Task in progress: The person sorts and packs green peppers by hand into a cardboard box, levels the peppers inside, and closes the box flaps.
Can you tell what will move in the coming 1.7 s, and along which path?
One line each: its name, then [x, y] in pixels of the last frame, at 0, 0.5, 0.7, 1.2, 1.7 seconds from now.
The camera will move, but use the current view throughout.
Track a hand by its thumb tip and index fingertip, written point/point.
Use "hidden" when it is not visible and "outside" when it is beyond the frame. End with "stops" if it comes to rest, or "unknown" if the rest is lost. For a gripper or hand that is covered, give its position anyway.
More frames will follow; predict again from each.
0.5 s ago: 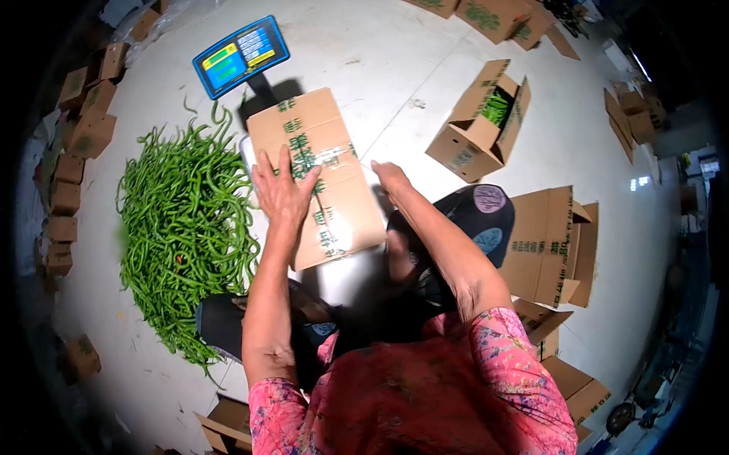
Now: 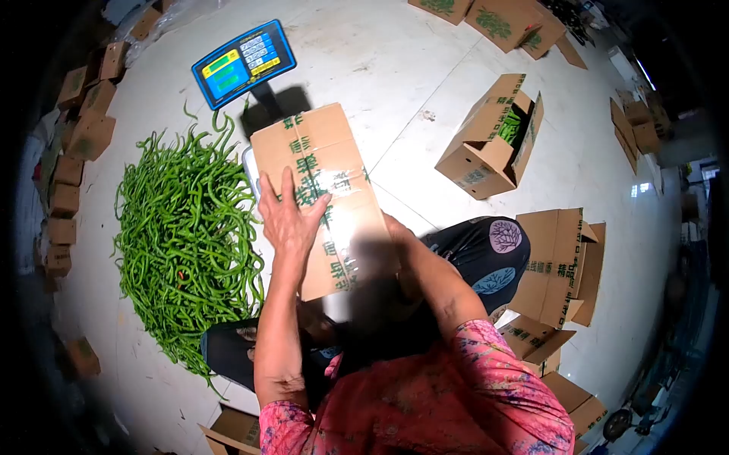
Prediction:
cardboard box of green peppers: [323, 200] [342, 179] [393, 132] [420, 118] [445, 96]
left hand: [326, 201]/[287, 173] [320, 193]/[300, 170] [364, 137]/[347, 111] [385, 142]/[364, 141] [420, 108]/[395, 107]
right hand: [360, 203]/[350, 216] [378, 181]/[361, 182] [411, 163]/[395, 157] [436, 164]/[421, 161] [410, 186]/[408, 163]

